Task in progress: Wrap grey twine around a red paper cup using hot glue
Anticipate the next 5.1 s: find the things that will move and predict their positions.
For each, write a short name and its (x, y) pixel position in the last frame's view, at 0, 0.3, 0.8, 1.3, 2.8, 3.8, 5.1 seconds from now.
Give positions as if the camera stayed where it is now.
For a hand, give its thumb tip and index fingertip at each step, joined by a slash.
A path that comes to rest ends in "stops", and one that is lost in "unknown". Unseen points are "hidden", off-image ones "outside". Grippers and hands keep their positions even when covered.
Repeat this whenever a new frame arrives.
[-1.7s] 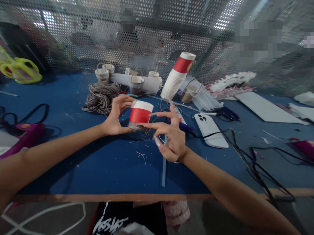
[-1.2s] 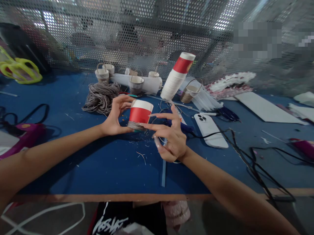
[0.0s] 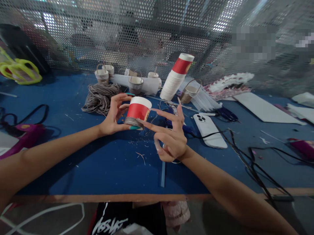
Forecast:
red paper cup with twine-wrapped base: (138, 112) (138, 112) (138, 114) (139, 114) (137, 108) (129, 103) (114, 92)
grey twine strand: (151, 119) (151, 120) (150, 122) (152, 121) (149, 121) (143, 117) (123, 105)
left hand: (132, 132)/(126, 98) (132, 132)/(126, 96) (134, 132)/(127, 97) (136, 131)/(129, 97) (133, 126)/(125, 92) (136, 117)/(120, 92) (126, 105)/(102, 85)
right hand: (157, 139)/(157, 144) (162, 138)/(161, 145) (162, 137)/(164, 143) (152, 137)/(154, 142) (161, 128)/(158, 130) (147, 132)/(150, 111) unknown

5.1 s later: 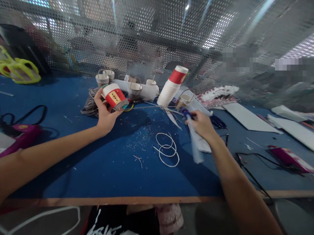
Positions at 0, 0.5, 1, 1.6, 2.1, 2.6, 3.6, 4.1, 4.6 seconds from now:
red paper cup with twine-wrapped base: (115, 97) (106, 92) (128, 106) (135, 114) (135, 114) (136, 114) (136, 113) stops
blue hot glue gun: hidden hidden (207, 109) (163, 126) (162, 126) (162, 126) (165, 126) hidden hidden
grey twine strand: (123, 109) (114, 113) (124, 129) (131, 137) (131, 137) (131, 138) (130, 136) (128, 134) (126, 133)
left hand: (126, 110)/(104, 90) (118, 104)/(92, 88) (132, 121)/(122, 94) (135, 126)/(134, 100) (136, 126)/(134, 102) (135, 126)/(135, 102) (136, 126)/(133, 99) (134, 126)/(130, 100) (134, 127)/(129, 100)

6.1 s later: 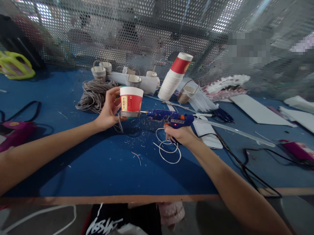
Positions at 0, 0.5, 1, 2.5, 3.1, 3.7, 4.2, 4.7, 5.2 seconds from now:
red paper cup with twine-wrapped base: (131, 102) (129, 101) (128, 100) (133, 108) (133, 108) (134, 108) stops
blue hot glue gun: (172, 119) (165, 115) (173, 120) stops
grey twine strand: (121, 127) (122, 126) (129, 127) (144, 117) stops
left hand: (127, 122)/(122, 89) (129, 120)/(119, 88) (132, 113)/(123, 85) (133, 119)/(132, 92) (133, 119)/(132, 92) (134, 122)/(132, 92) (135, 122)/(132, 93) (135, 123)/(133, 93) (135, 123)/(134, 95)
right hand: (162, 128)/(170, 131) (156, 123)/(167, 118) (155, 114)/(158, 111) (138, 120)/(155, 118) (141, 118)/(156, 117) (143, 120)/(158, 117) (143, 119)/(157, 117) (144, 119)/(157, 117) (141, 121)/(156, 118)

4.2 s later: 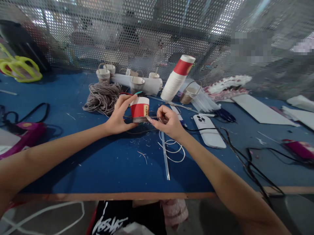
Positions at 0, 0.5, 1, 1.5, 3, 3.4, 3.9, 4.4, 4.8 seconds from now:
left hand: (140, 123)/(138, 95) (140, 124)/(139, 95) (140, 124)/(140, 97) (140, 124)/(138, 94) (139, 126)/(138, 95) (139, 127)/(137, 94) (138, 127)/(135, 94) (137, 128)/(134, 94) (135, 129)/(133, 94)
right hand: (148, 119)/(162, 118) (150, 120)/(162, 118) (146, 122)/(161, 119) (149, 115)/(156, 120) (150, 121)/(160, 123) (151, 120)/(159, 123) (152, 121)/(160, 124) (152, 122)/(159, 124) (154, 124)/(158, 119)

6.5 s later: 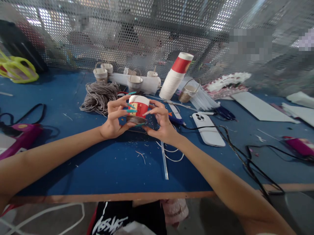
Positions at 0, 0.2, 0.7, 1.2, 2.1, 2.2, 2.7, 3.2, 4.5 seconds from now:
left hand: (135, 126)/(125, 112) (135, 125)/(125, 110) (135, 124)/(129, 115) (137, 129)/(127, 103) (136, 135)/(127, 99) (136, 135)/(127, 99) (137, 135)/(128, 102) (137, 134)/(129, 102) (135, 134)/(125, 98)
right hand: (144, 127)/(148, 112) (145, 126)/(150, 111) (145, 128)/(146, 115) (145, 128)/(149, 109) (146, 122)/(150, 111) (147, 122)/(150, 111) (146, 124)/(152, 110) (146, 125)/(152, 109) (148, 121)/(153, 109)

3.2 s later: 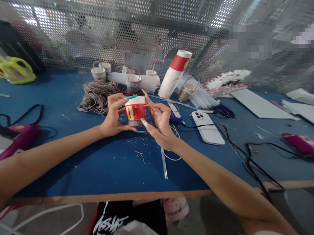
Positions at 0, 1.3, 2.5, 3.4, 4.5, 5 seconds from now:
red paper cup with twine-wrapped base: (136, 111) (135, 109) (128, 104) (130, 106) stops
left hand: (136, 133)/(127, 101) (134, 133)/(123, 97) (137, 114)/(123, 92) (133, 117)/(127, 94) (134, 117)/(128, 93) (136, 118)/(129, 94)
right hand: (145, 124)/(150, 108) (146, 120)/(151, 108) (148, 131)/(145, 119) (147, 130)/(138, 124) (147, 128)/(137, 128) (149, 128)/(140, 126)

